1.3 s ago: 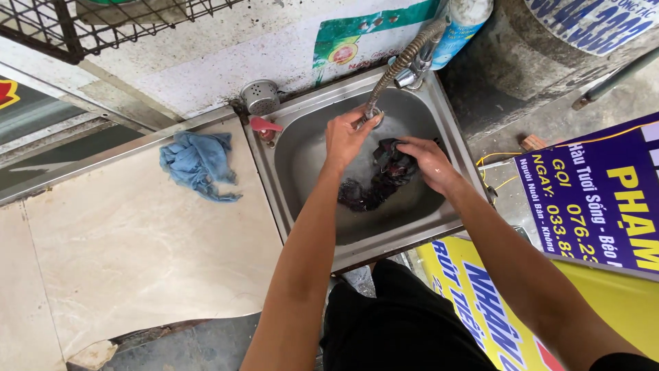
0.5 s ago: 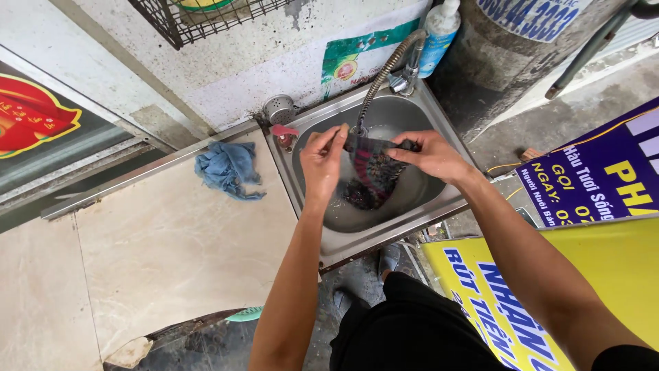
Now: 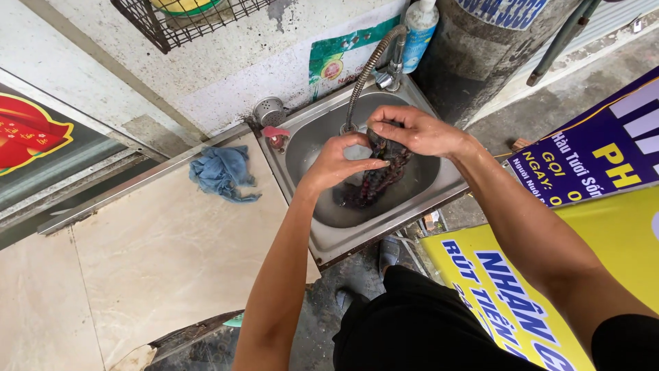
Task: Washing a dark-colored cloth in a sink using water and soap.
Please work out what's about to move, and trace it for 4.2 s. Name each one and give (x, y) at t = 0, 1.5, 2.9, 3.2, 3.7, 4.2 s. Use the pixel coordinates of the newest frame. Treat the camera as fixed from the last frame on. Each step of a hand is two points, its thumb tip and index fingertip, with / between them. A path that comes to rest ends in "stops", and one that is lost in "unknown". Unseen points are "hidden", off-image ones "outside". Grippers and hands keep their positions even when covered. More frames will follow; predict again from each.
dark patterned cloth with pink stripes: (383, 165) (327, 177) (343, 123) (367, 140) (344, 156) (335, 165)
left hand: (378, 164)/(371, 147) (330, 194)/(326, 193) (377, 156)/(354, 122) (348, 147)/(347, 122) (329, 172)/(329, 153) (363, 180)/(358, 181)
right hand: (375, 129)/(371, 133) (352, 186)/(350, 181) (335, 110)/(329, 102) (416, 132)/(412, 132) (368, 161)/(353, 135) (362, 160)/(339, 152)

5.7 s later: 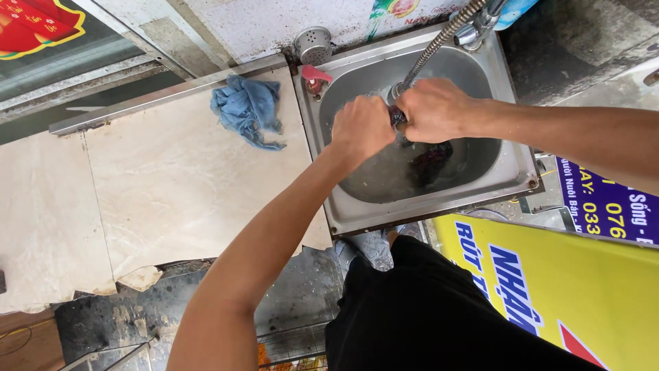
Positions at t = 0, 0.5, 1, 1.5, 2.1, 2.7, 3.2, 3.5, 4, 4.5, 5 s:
dark patterned cloth with pink stripes: (395, 116) (369, 135) (207, 181) stops
dark patterned cloth with pink and teal stripes: (430, 165) (430, 165) (422, 157) (415, 146) (457, 85) (390, 160) (394, 132) (388, 160) (421, 119) (407, 116) (404, 115)
chrome faucet handle: (468, 35) (468, 35) (468, 35) (468, 35) (468, 35) (468, 35) (468, 35) (468, 35) (468, 35) (468, 35) (480, 18)
left hand: (383, 126)/(378, 123) (351, 131)/(347, 126) (241, 162)/(222, 147) (421, 149)/(419, 137) (435, 48)/(416, 56) (367, 193)/(370, 186) (373, 97)/(369, 97) (378, 164)/(377, 157) (433, 115)/(406, 72) (397, 120)/(405, 108) (394, 115)/(407, 95)
right hand: (411, 127)/(415, 119) (375, 153)/(372, 149) (403, 128)/(408, 131) (440, 125)/(441, 131) (468, 76)/(481, 54) (404, 178)/(401, 163) (422, 102)/(415, 99) (404, 157)/(402, 145) (422, 102)/(417, 99) (459, 44)/(458, 28) (474, 32)/(480, 23)

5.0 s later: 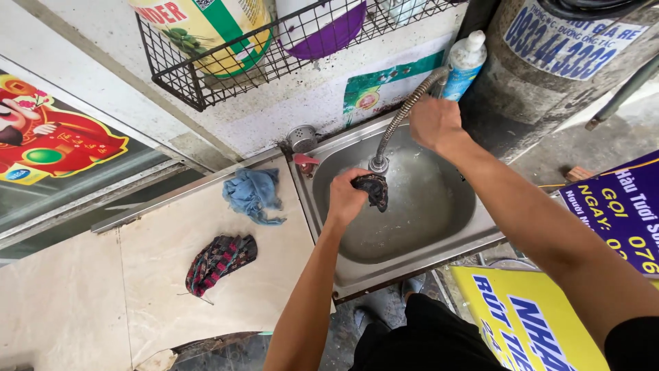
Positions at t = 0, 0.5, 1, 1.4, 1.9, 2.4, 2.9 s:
dark patterned cloth with pink and teal stripes: (373, 190) (383, 174) (359, 179) (361, 186) (383, 185) (384, 187) (372, 213)
left hand: (365, 191)/(372, 174) (381, 185)/(366, 143) (383, 202)/(378, 174) (376, 201)/(374, 196) (382, 190)/(374, 185) (369, 176)/(367, 175) (352, 231)/(342, 191)
right hand: (415, 123)/(420, 115) (387, 190)/(384, 171) (372, 183)/(356, 150) (397, 203)/(348, 187) (391, 193)/(399, 187) (376, 206)/(392, 200) (368, 229)/(369, 224)

